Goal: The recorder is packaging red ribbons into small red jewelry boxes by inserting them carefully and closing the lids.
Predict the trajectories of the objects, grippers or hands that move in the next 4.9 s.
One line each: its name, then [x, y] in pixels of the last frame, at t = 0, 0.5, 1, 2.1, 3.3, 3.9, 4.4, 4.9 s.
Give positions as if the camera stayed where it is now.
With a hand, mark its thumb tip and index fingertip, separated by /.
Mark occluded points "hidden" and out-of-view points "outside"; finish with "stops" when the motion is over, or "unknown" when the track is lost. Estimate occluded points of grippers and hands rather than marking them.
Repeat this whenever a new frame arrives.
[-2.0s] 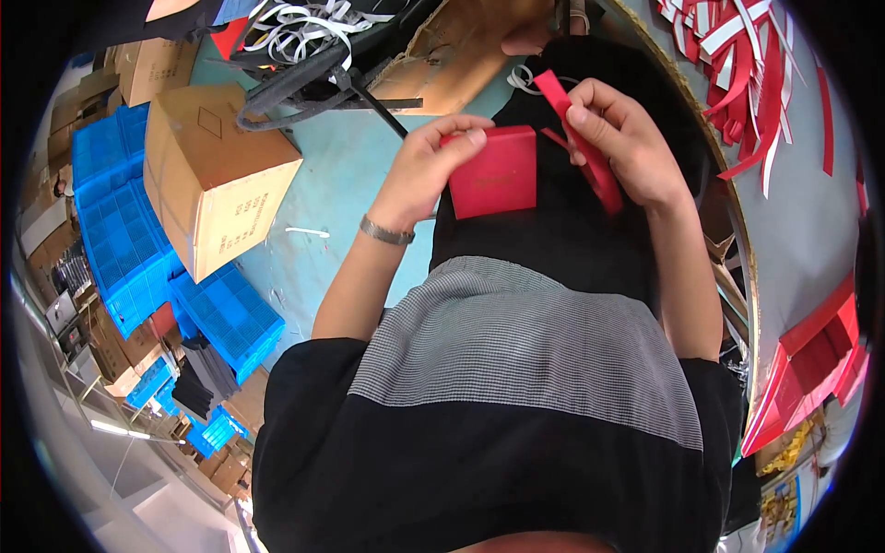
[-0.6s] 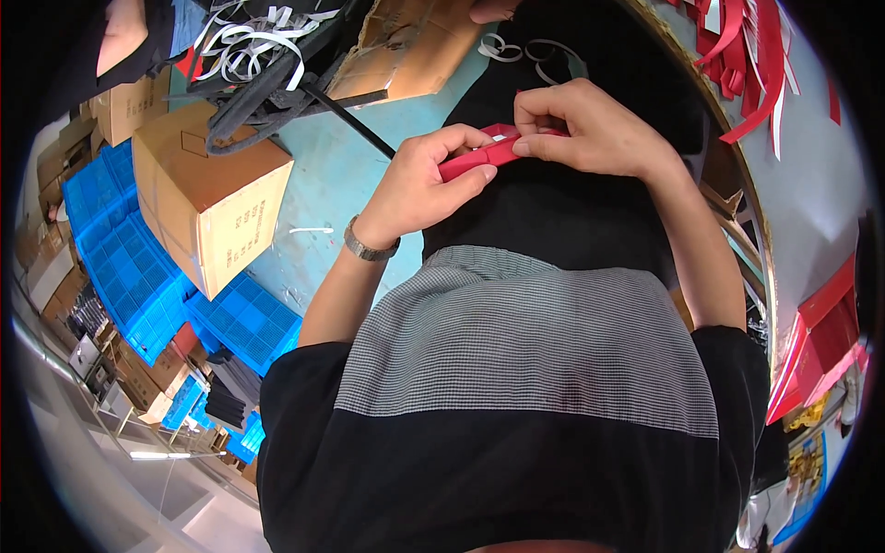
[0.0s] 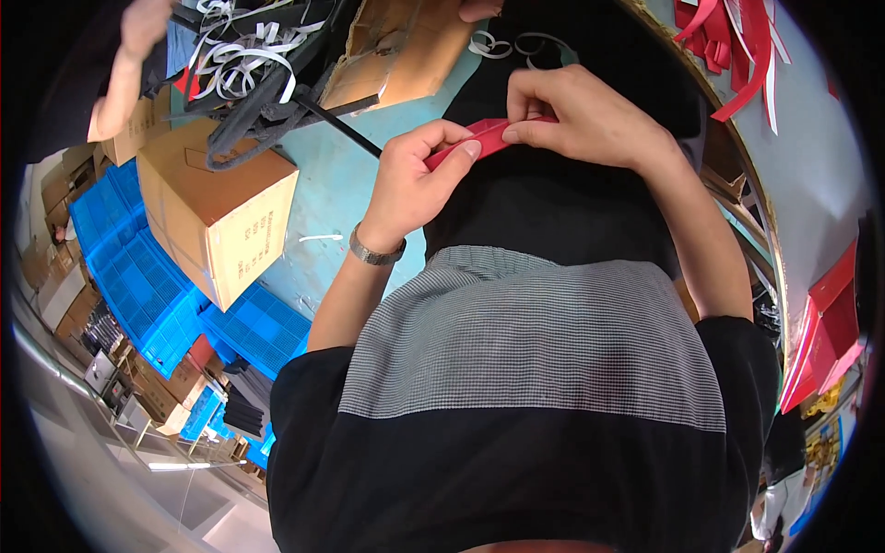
red jewelry box lid: [467, 142] [426, 143] [440, 135] [462, 84] [410, 128] [421, 128] [426, 123] [399, 124]
red ribbon strip: [498, 137] [497, 117] [491, 113] [470, 112] [473, 108] [472, 114] [474, 111] [483, 106]
left hand: [476, 151]/[474, 148] [424, 148]/[424, 149] [369, 147]/[379, 154] [507, 145]/[485, 74] [383, 138]/[375, 115] [373, 163]/[368, 120] [374, 159]/[372, 116] [310, 135]/[341, 120]
right hand: [516, 138]/[536, 123] [529, 101]/[553, 95] [532, 115]/[550, 115] [496, 105]/[506, 95] [520, 101]/[536, 113] [521, 102]/[547, 120] [513, 104]/[538, 117] [519, 107]/[484, 83]

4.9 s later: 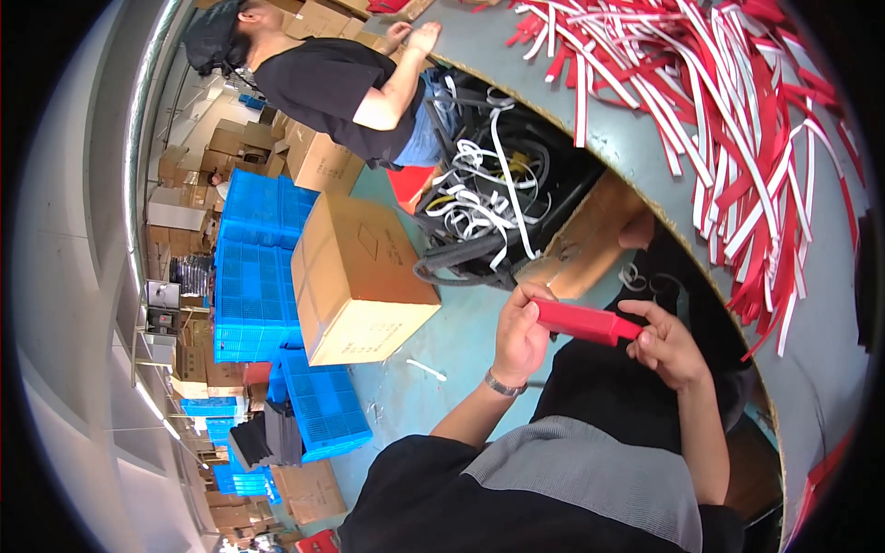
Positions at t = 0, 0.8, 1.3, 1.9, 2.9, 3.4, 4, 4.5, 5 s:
red jewelry box lid: [575, 322] [601, 331] [600, 315] [591, 321] [598, 323] [616, 319] [629, 333] [628, 329] [685, 429]
red ribbon strip: [619, 328] [619, 329] [629, 304] [612, 324] [613, 318] [612, 310] [624, 330] [623, 326] [635, 395]
left hand: [530, 305]/[544, 304] [599, 338]/[603, 314] [589, 322]/[582, 297] [581, 326]/[577, 306] [584, 332]/[576, 313] [559, 302]/[560, 294] [596, 325]/[594, 332] [605, 328]/[592, 334] [631, 379]/[620, 372]
right hand: [638, 333]/[623, 311] [631, 336]/[634, 337] [652, 299]/[653, 302] [649, 322]/[658, 330] [629, 309]/[629, 327] [652, 305]/[625, 300] [660, 311]/[647, 322] [650, 314]/[645, 324] [650, 407]/[655, 399]

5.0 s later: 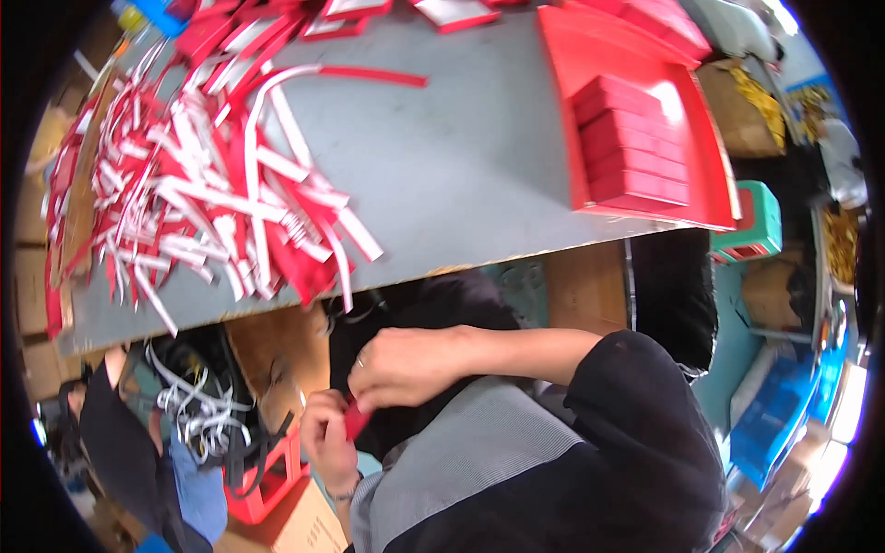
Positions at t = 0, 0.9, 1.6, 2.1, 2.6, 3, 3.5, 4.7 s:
red jewelry box lid: [357, 416] [632, 76] hidden hidden hidden hidden hidden hidden
red ribbon strip: hidden hidden hidden [407, 192] [295, 354] [321, 370] [344, 396] [312, 380]
white ribbon backing strip: hidden hidden hidden [409, 198] [295, 354] [324, 373] [350, 400] [312, 380]
left hand: [335, 418]/[337, 417] [374, 382]/[375, 363] [364, 376]/[363, 367] [372, 368]/[371, 357] [351, 395]/[356, 388] [364, 407]/[369, 401] [351, 407]/[355, 401] [345, 393]/[352, 389]
right hand: [370, 410]/[375, 396] [620, 50]/[624, 40] [307, 130]/[319, 112] [332, 108]/[343, 85] [282, 366]/[272, 344] [303, 359]/[279, 338] [324, 380]/[310, 369] [355, 386]/[349, 383]

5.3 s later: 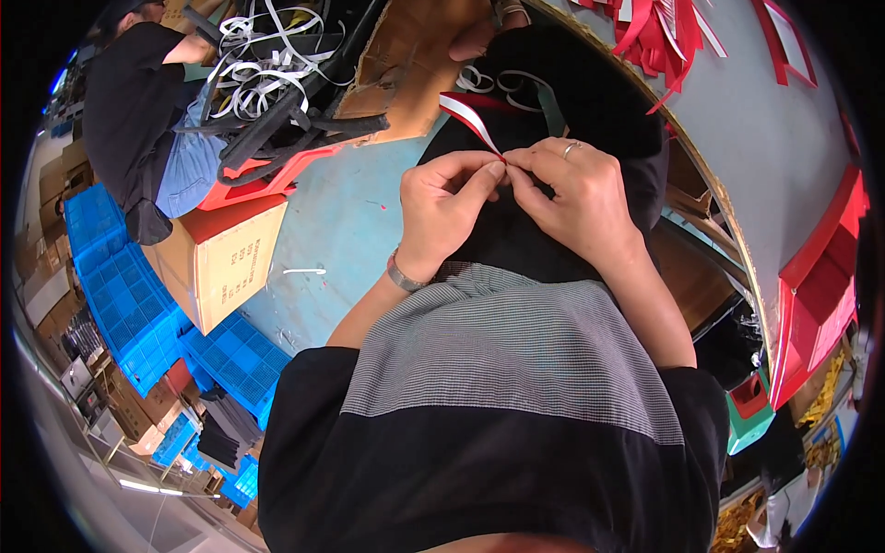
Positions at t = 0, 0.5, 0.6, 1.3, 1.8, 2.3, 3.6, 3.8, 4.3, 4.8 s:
red ribbon strip: [467, 116] [466, 116] [466, 118] [415, 165] [415, 258] [622, 144] [533, 64] [522, 80] [543, 70] [544, 110]
red jewelry box lid: hidden hidden hidden hidden hidden hidden [436, 113] [448, 135] [450, 116] [444, 146]
white ribbon backing strip: [467, 116] [466, 116] [466, 118] [645, 205] hidden hidden hidden hidden hidden hidden
left hand: [496, 167]/[500, 160] [496, 166]/[500, 158] [497, 165]/[499, 159] [199, 187]/[203, 197] [370, 290]/[369, 274] [766, 77]/[745, 65] [345, 139]/[395, 96] [352, 130]/[416, 103] [411, 138]/[426, 108] [407, 142]/[429, 122]
right hand: [520, 166]/[525, 164] [523, 169]/[519, 155] [521, 169]/[518, 155] [690, 223]/[696, 222] [628, 202]/[627, 182] [623, 176]/[609, 164] [494, 125]/[533, 69] [499, 135]/[527, 79] [513, 106]/[537, 64] [540, 122]/[543, 103]

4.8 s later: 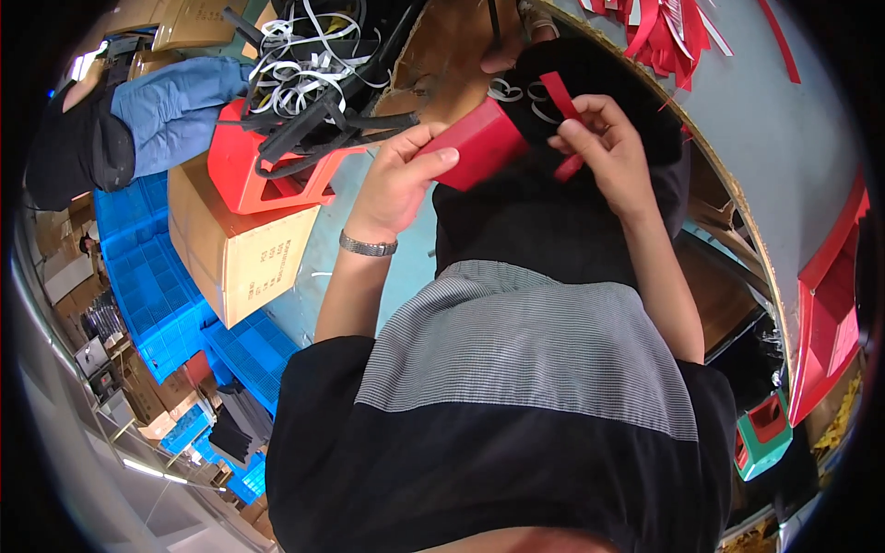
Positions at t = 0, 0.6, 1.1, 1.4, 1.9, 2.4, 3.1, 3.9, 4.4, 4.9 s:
red ribbon strip: [566, 113] [523, 176] [520, 179] [520, 180] [511, 167] [495, 164] [491, 157] [435, 152] [437, 156] [491, 144]
red jewelry box lid: [473, 145] [494, 182] [494, 185] [493, 186] [481, 167] [455, 160] [450, 165] [432, 149] [436, 159] [482, 147]
left hand: [438, 139]/[459, 123] [502, 203]/[498, 190] [503, 206]/[499, 193] [507, 204]/[501, 193] [484, 175]/[481, 174] [461, 172]/[455, 172] [421, 180]/[415, 185] [331, 187]/[349, 149] [341, 150]/[358, 165] [491, 165]/[477, 137]
right hand: [562, 124]/[565, 107] [532, 177]/[554, 178] [531, 182]/[552, 181] [529, 183]/[549, 181] [531, 166]/[540, 159] [539, 156]/[551, 146] [530, 148]/[542, 146] [492, 138]/[505, 122] [495, 150]/[503, 144] [518, 135]/[530, 129]

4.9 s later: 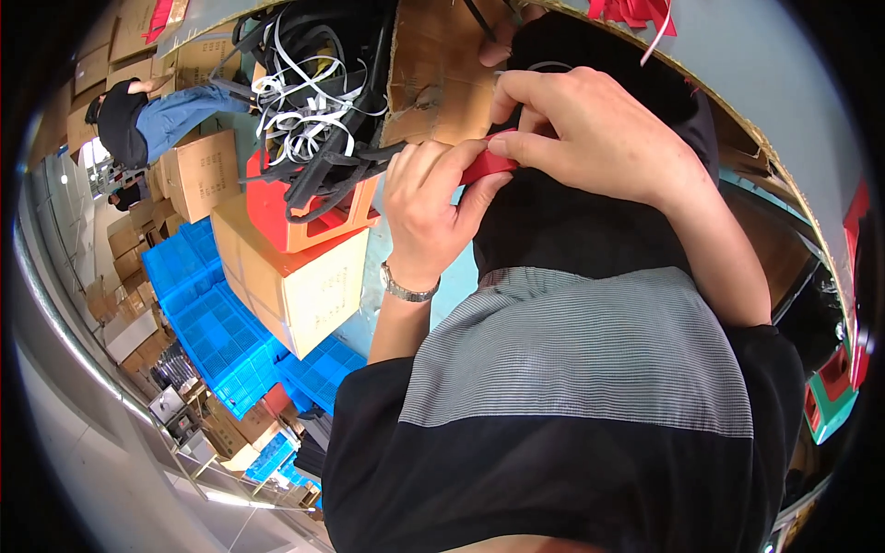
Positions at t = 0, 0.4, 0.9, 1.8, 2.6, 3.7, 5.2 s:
red ribbon strip: [491, 155] [479, 165] [472, 167] [494, 155] [523, 153] [519, 195] [576, 261]
red jewelry box lid: [484, 160] [442, 179] [453, 177] [481, 160] [495, 164] [519, 203] [576, 261]
left hand: [500, 174]/[477, 150] [470, 194]/[439, 172] [401, 205]/[397, 170] [513, 180]/[481, 142] [474, 188]/[448, 156] [512, 197]/[510, 205] [548, 223]/[544, 232]
right hand: [513, 142]/[526, 130] [534, 152]/[549, 139] [519, 149]/[538, 151] [514, 154]/[525, 145] [564, 134]/[579, 152] [544, 194]/[545, 174] [602, 278]/[605, 253]

